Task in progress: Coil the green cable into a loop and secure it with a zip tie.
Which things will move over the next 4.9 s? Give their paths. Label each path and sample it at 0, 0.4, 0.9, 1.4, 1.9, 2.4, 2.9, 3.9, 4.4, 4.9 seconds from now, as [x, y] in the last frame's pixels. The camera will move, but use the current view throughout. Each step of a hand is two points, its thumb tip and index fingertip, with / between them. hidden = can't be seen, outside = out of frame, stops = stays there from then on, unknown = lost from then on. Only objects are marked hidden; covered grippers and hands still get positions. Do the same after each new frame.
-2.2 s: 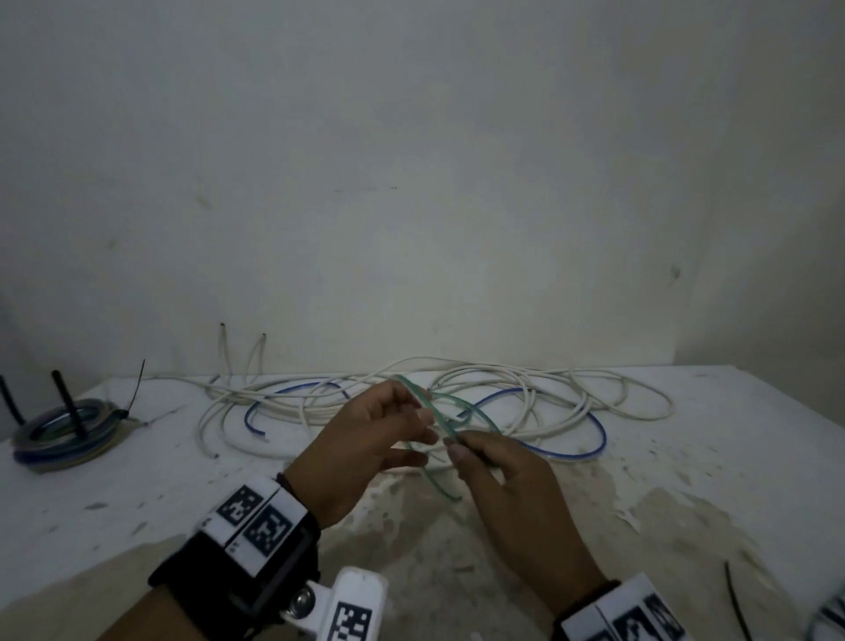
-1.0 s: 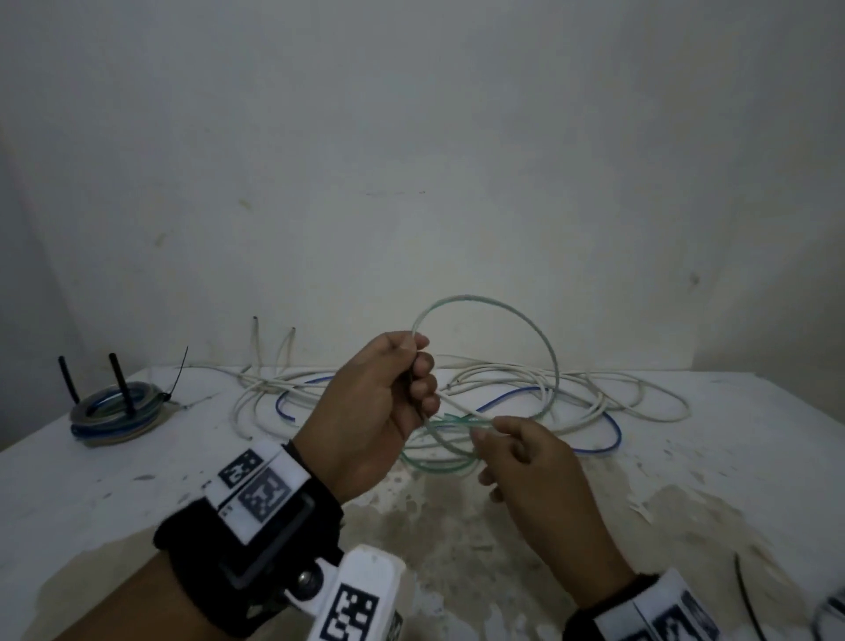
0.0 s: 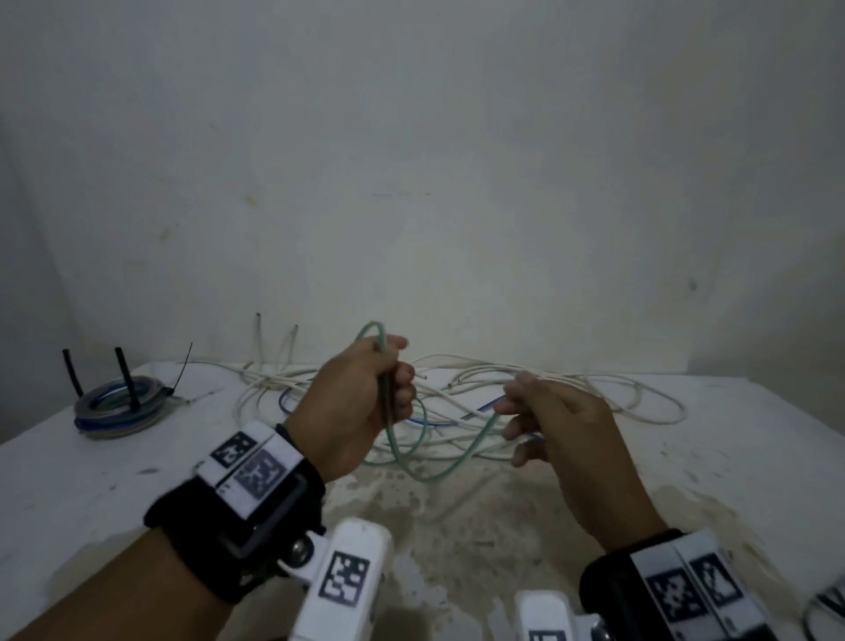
green cable: [412, 423] [418, 438] [429, 431] [442, 441] [423, 438] [422, 430] [425, 429] [551, 277] [543, 356] [458, 372]
left hand: [393, 347]/[411, 344] [425, 395]/[448, 391] [424, 406]/[448, 397] [460, 436]/[456, 428] [439, 402]/[427, 406] [425, 377]/[411, 384] [418, 373]/[419, 379] [437, 407]/[460, 416] [445, 395]/[458, 408] [441, 353]/[423, 283]
right hand: [516, 380]/[500, 401] [474, 450]/[460, 443] [458, 436]/[449, 447] [444, 436]/[436, 438] [451, 429]/[418, 438] [451, 434]/[423, 442] [449, 446]/[418, 448] [705, 197]/[692, 178] [658, 283]/[649, 279] [593, 354]/[581, 350]

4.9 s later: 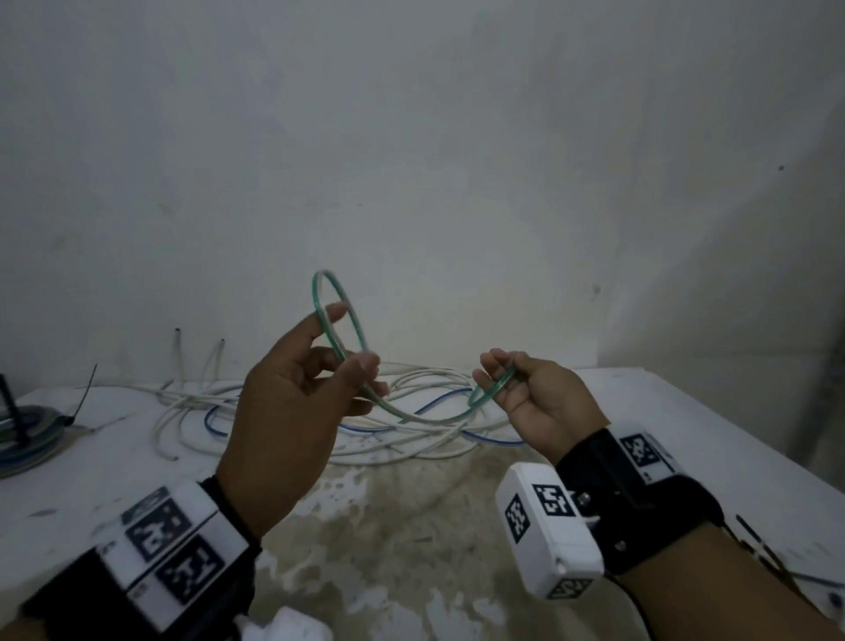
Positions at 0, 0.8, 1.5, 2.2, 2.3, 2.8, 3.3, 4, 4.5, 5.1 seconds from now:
green cable: [389, 377] [415, 399] [364, 426] [395, 457] [403, 461] [424, 448] [411, 435] [424, 440] [398, 407] [371, 410]
left hand: [370, 359]/[350, 294] [439, 408]/[408, 307] [365, 345]/[332, 323] [354, 375]/[346, 397] [345, 367]/[323, 399] [397, 366]/[417, 394] [379, 370]/[394, 391] [397, 389]/[445, 400] [358, 345]/[374, 363] [322, 362]/[342, 386]
right hand: [512, 353]/[501, 350] [465, 384]/[447, 395] [395, 431]/[364, 428] [419, 418]/[410, 441] [424, 405]/[407, 426] [431, 365]/[423, 371] [434, 389]/[420, 393] [446, 378]/[428, 394] [433, 408]/[426, 429] [430, 439]/[422, 438]

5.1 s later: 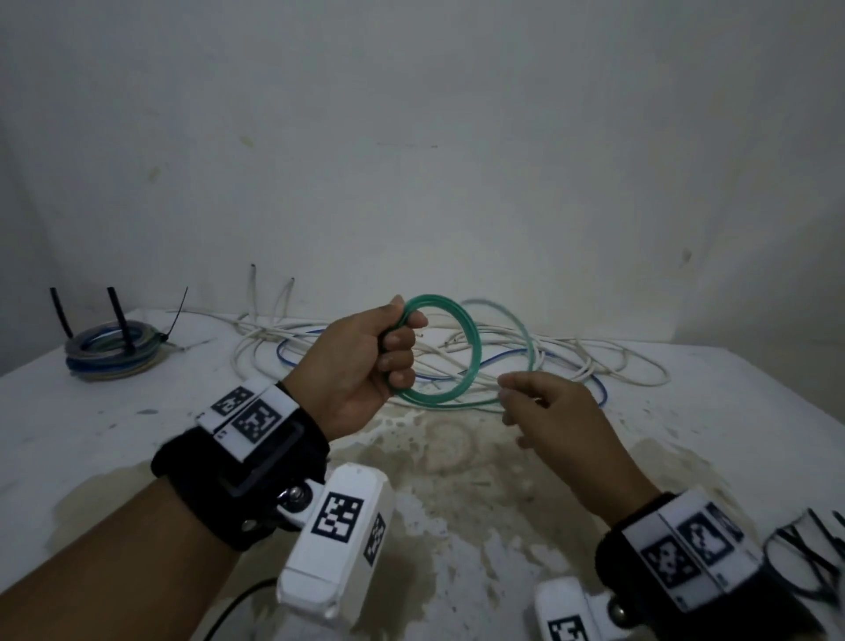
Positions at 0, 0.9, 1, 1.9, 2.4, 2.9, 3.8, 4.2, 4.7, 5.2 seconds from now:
green cable: [446, 350] [456, 370] [459, 377] [456, 399] [472, 408] [513, 433] [611, 508] [580, 484] [565, 480] [519, 435]
black zip tie: [728, 567] [728, 567] [728, 567] [728, 567] [728, 567] [728, 567] [728, 567] [728, 567] [709, 560] [555, 453]
left hand: [403, 297]/[422, 321] [419, 314]/[442, 346] [423, 321]/[445, 353] [438, 338]/[436, 370] [430, 309]/[464, 354] [477, 375]/[505, 382] [577, 449]/[605, 459] [540, 443]/[553, 448] [526, 435]/[532, 441] [482, 406]/[499, 397]
right hand: [502, 387]/[493, 385] [523, 342]/[506, 349] [514, 342]/[499, 349] [494, 347]/[468, 340] [503, 360]/[481, 349] [535, 376]/[519, 373] [632, 445]/[618, 444] [749, 527]/[753, 528] [738, 591]/[749, 587] [571, 470]/[575, 488]

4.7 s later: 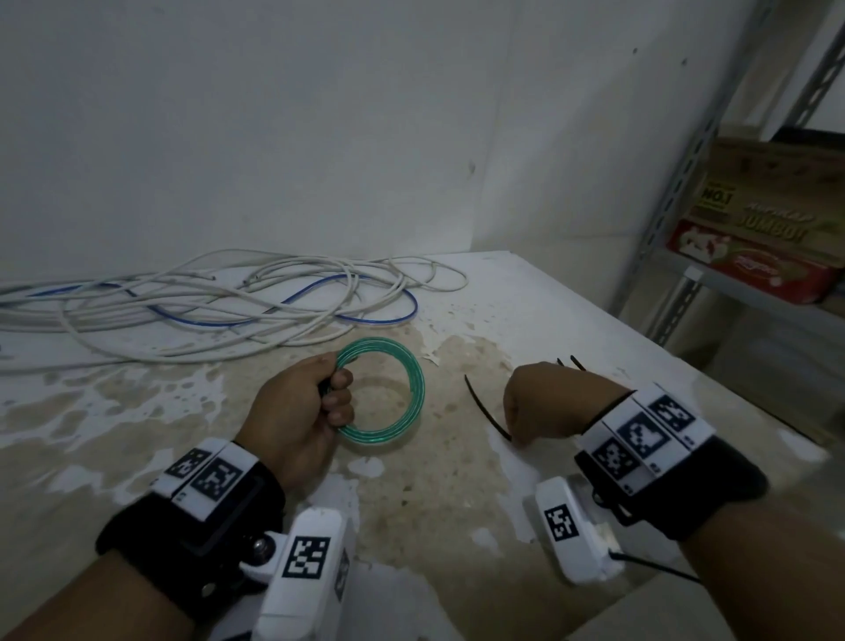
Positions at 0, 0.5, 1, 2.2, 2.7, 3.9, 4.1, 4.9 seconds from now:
green cable: [375, 391] [324, 361] [317, 377] [287, 395] [296, 414] [301, 416] [310, 415] [305, 396]
black zip tie: [494, 420] [346, 367] [264, 326] [279, 352] [314, 354] [322, 362] [330, 353] [324, 336]
left hand: [332, 358]/[336, 362] [279, 339]/[295, 325] [275, 324]/[283, 345] [263, 324]/[270, 313] [289, 340]/[310, 336] [299, 342]/[325, 351] [314, 332]/[329, 338] [302, 330]/[321, 353]
right hand: [516, 435]/[524, 429] [366, 379]/[375, 396] [346, 376]/[336, 378] [294, 332]/[285, 318] [317, 313]/[309, 299] [311, 329]/[306, 333] [320, 318]/[316, 322] [318, 321]/[316, 327]

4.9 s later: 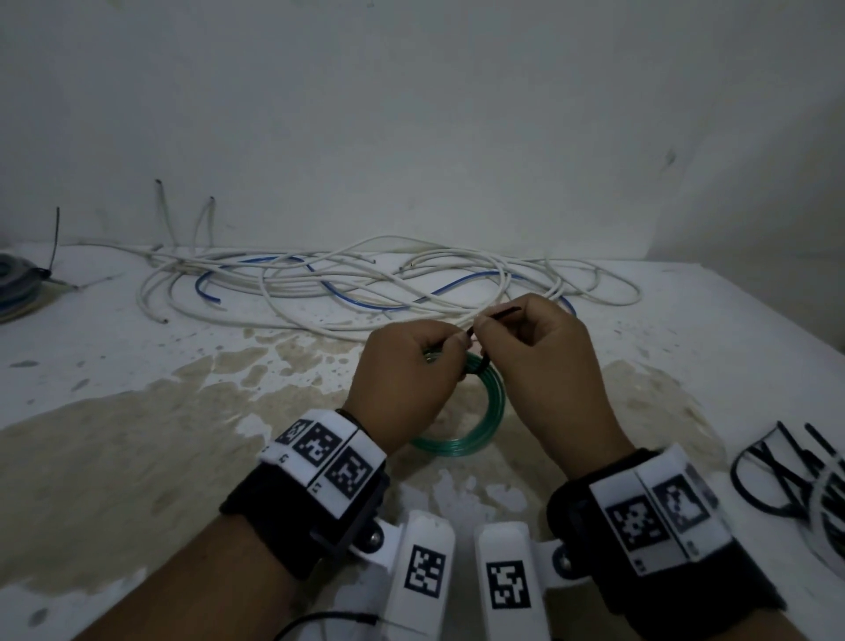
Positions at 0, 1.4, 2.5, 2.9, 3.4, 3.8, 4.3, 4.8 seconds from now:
green cable: [453, 402] [465, 391] [468, 385] [477, 404] [468, 405] [470, 408] [356, 402] [129, 399]
black zip tie: [483, 341] [479, 338] [474, 327] [480, 340] [488, 312] [499, 300] [356, 327] [42, 317]
left hand: [461, 331]/[475, 358] [468, 337]/[479, 326] [449, 323]/[461, 325] [459, 338]/[461, 354] [478, 336]/[483, 336] [478, 338]/[482, 340] [356, 334]/[370, 328] [38, 319]/[61, 318]
right hand: [480, 324]/[477, 330] [475, 319]/[467, 321] [478, 320]/[481, 316] [482, 327]/[476, 334] [481, 322]/[486, 336] [485, 317]/[486, 328] [359, 332]/[352, 343] [47, 327]/[29, 334]

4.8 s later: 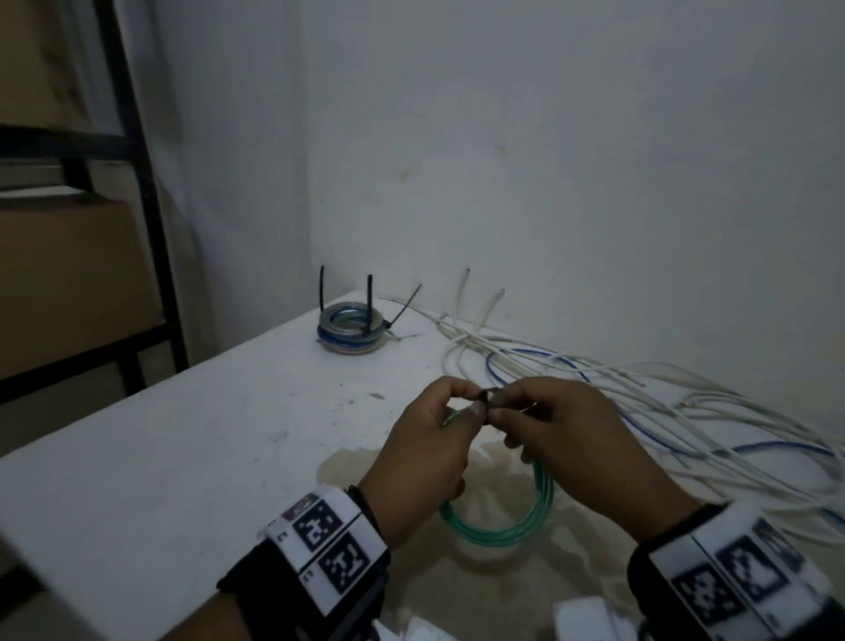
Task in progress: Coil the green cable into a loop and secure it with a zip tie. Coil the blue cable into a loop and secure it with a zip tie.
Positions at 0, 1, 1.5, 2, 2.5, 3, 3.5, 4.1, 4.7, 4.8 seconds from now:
green cable: [496, 478] [431, 412] [340, 249] [354, 299] [357, 310] [352, 316] stops
black zip tie: [487, 400] [376, 359] [296, 229] [311, 284] [319, 283] [310, 290] [302, 308] stops
blue cable: [654, 436] [654, 436] [654, 436] [654, 436] [654, 436] [654, 436] [654, 436] [654, 436] [657, 454] [668, 450]
left hand: [480, 399]/[489, 401] [383, 374]/[395, 367] [315, 246]/[317, 246] [329, 297]/[329, 295] [335, 301]/[335, 300] [326, 304]/[324, 313] [321, 286]/[310, 292] [667, 427]/[669, 437] [687, 433]/[683, 442] [701, 406]/[700, 420]
right hand: [486, 409]/[482, 413] [420, 349]/[418, 363] [468, 385]/[461, 398] [475, 387]/[463, 402] [475, 388]/[463, 403] [475, 388]/[463, 403] [477, 384]/[470, 397] [778, 481]/[766, 489] [807, 509]/[797, 512] [814, 509]/[801, 511]

